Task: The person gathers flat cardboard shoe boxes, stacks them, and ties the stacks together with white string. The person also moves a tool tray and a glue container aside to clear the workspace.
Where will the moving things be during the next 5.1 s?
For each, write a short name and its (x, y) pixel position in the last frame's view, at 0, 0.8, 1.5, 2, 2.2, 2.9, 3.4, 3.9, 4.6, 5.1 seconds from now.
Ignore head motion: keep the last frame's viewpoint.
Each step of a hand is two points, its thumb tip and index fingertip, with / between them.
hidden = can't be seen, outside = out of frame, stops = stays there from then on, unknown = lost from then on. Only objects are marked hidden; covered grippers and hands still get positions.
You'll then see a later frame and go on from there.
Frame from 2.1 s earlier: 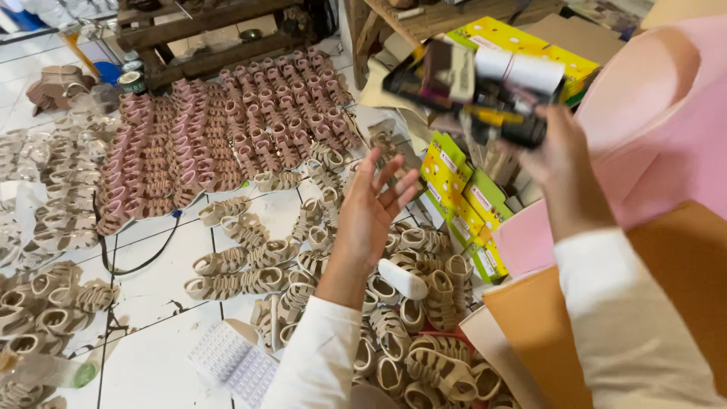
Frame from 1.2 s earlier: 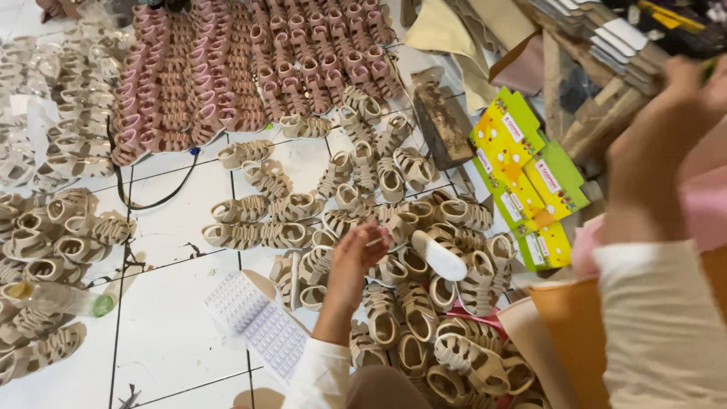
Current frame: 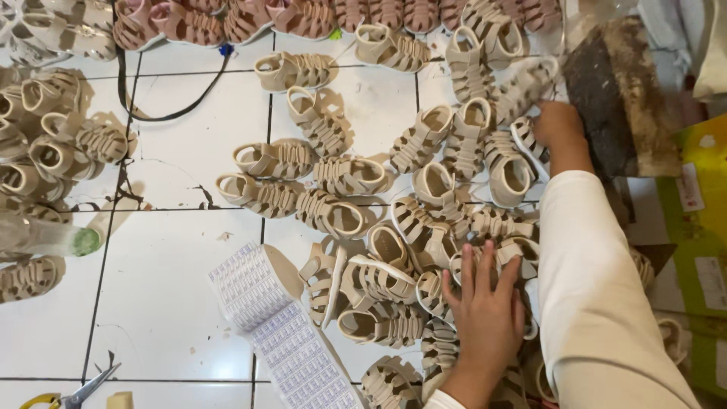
white string: hidden hidden hidden (333, 293) (330, 281) (343, 369) outside outside outside outside
left hand: (514, 297)/(515, 259) (500, 289)/(458, 246) (406, 354)/(421, 346) (355, 329)/(361, 320) (346, 310)/(355, 302) (329, 400)/(373, 384) outside outside outside outside
right hand: (533, 118)/(533, 106) (597, 186)/(588, 192) outside (517, 191)/(511, 169) (504, 172)/(503, 163) (546, 387)/(538, 374) outside outside outside outside

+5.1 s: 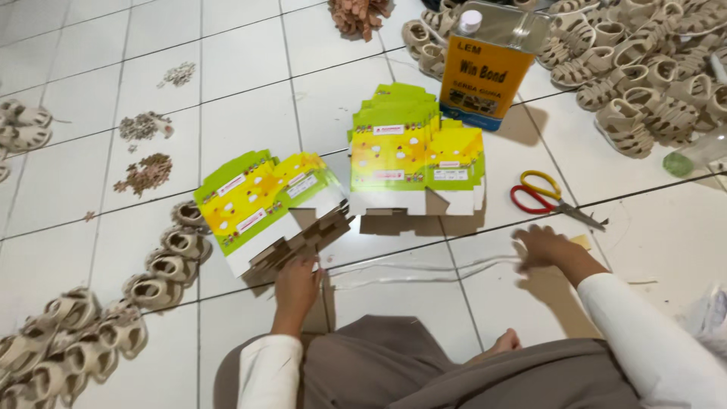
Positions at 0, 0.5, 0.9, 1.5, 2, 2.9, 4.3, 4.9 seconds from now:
white string: (426, 274) (471, 278) stops
stack of flat green-yellow shoe boxes: (413, 159) (409, 170) (415, 184) (444, 208) (417, 171) (428, 205) (429, 215) (427, 208)
left hand: (322, 269)/(318, 258) (348, 134)/(341, 138) (364, 135)/(348, 152) (384, 176)/(389, 185) (365, 211)/(351, 180) (377, 220)/(358, 171) (390, 244)/(383, 208) (387, 245)/(377, 214)
right hand: (522, 271)/(515, 237) (473, 167)/(473, 167) (475, 163)/(477, 165) (512, 186)/(499, 189) (504, 217)/(499, 188) (499, 228)/(507, 164) (505, 228)/(495, 183) (505, 223)/(496, 184)

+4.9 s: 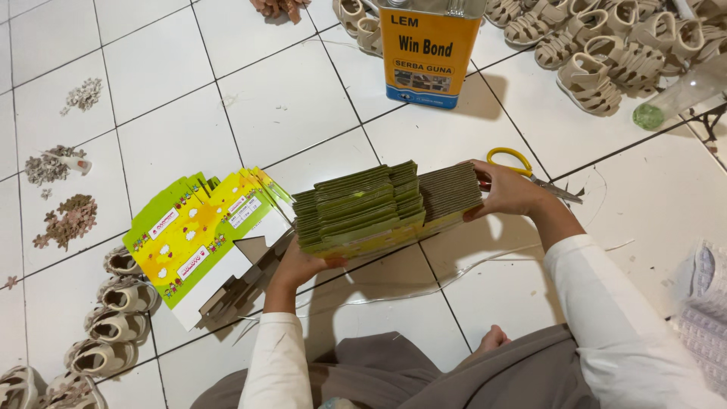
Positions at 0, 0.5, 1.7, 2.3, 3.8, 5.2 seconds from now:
stack of flat green-yellow shoe boxes: (386, 209) (386, 209) (352, 196) (383, 196) stops
left hand: (344, 263)/(331, 228) (346, 259)/(336, 231) (360, 198)/(297, 184) (412, 180)/(340, 172) (365, 204)/(345, 209) (366, 199)/(349, 196)
right hand: (467, 223)/(453, 178) (469, 224)/(456, 176) (468, 167)/(458, 167) (407, 221)/(410, 178) (372, 227)/(403, 158) (380, 224)/(409, 158)

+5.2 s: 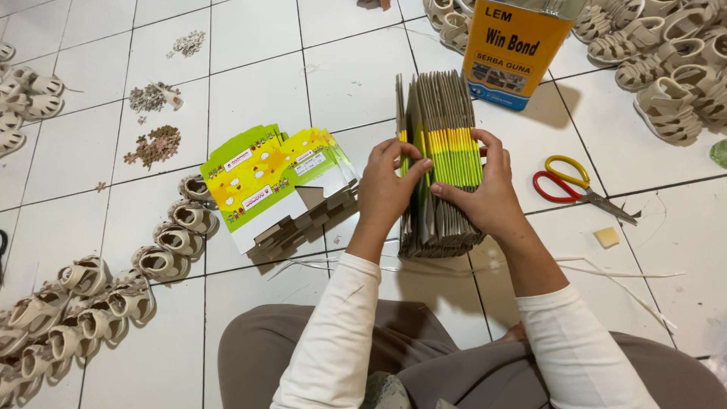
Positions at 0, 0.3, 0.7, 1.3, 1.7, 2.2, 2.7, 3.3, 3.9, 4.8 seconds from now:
left hand: (428, 162)/(413, 158) (421, 163)/(416, 158) (428, 159)/(417, 153) (432, 160)/(421, 158) (440, 166)/(427, 162) (434, 160)/(423, 159) (443, 164)/(430, 160) (428, 163)/(425, 151) (427, 162)/(426, 150) (454, 161)/(441, 158)
right hand: (435, 188)/(475, 134) (434, 189)/(476, 133) (435, 189)/(475, 135) (432, 188)/(473, 135) (435, 188)/(475, 135) (435, 185)/(474, 135) (437, 183)/(476, 135) (443, 179)/(473, 136) (448, 178)/(476, 136) (453, 175)/(478, 135)

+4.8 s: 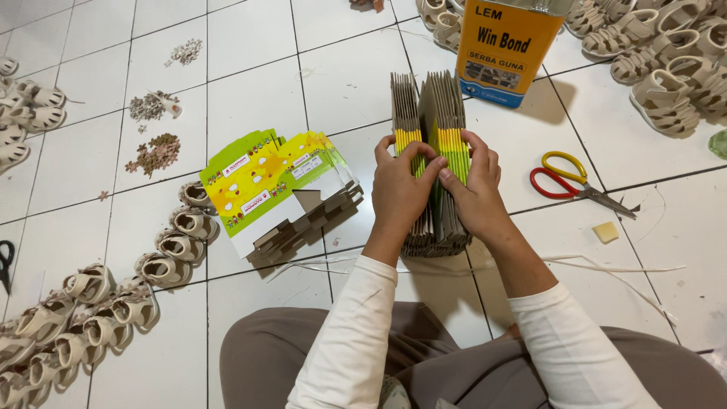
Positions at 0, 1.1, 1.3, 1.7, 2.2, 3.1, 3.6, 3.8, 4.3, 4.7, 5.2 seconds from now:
left hand: (442, 160)/(430, 158) (445, 161)/(436, 158) (442, 161)/(432, 155) (449, 159)/(439, 156) (454, 159)/(445, 155) (455, 159)/(445, 154) (459, 161)/(443, 154) (451, 162)/(441, 143) (463, 162)/(445, 154) (456, 160)/(453, 148) (476, 161)/(431, 130)
right hand: (442, 173)/(466, 133) (448, 173)/(467, 134) (449, 171)/(466, 133) (454, 168)/(466, 132) (458, 169)/(469, 135) (461, 169)/(466, 135) (465, 171)/(467, 136) (463, 172)/(464, 135) (468, 171)/(466, 136) (465, 173)/(461, 137) (474, 167)/(469, 141)

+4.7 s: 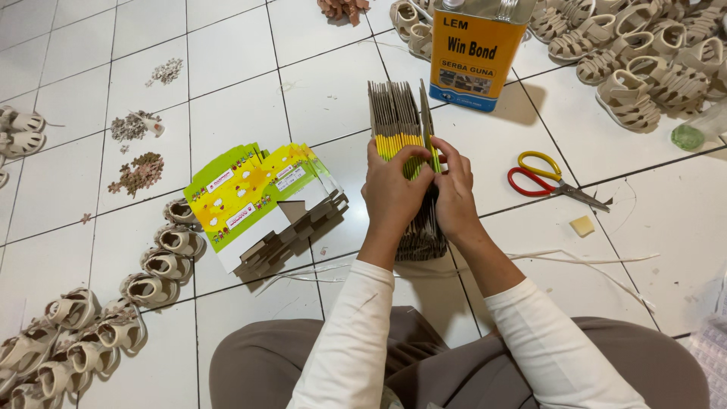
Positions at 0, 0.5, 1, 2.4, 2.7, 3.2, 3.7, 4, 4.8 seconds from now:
white string: (454, 270) (454, 270) (454, 270) (454, 270) (421, 271) (489, 239) (491, 233) (475, 218) (374, 268)
stack of flat green-yellow shoe boxes: (407, 167) (408, 167) (396, 183) (417, 184) (444, 186) (414, 212) (411, 220) stops
left hand: (429, 165)/(425, 153) (448, 164)/(404, 137) (370, 196)/(334, 158) (358, 224)/(344, 212) (383, 270)/(384, 265) (370, 252)/(366, 249) (358, 251)/(353, 253) (360, 252)/(356, 253) (368, 248)/(367, 261)
right hand: (439, 176)/(433, 143) (447, 171)/(443, 146) (464, 199)/(457, 199) (483, 201)/(485, 173) (501, 193)/(494, 200) (454, 249)/(446, 263) (516, 233)/(513, 220) (493, 228)/(489, 216) (449, 232)/(459, 232)

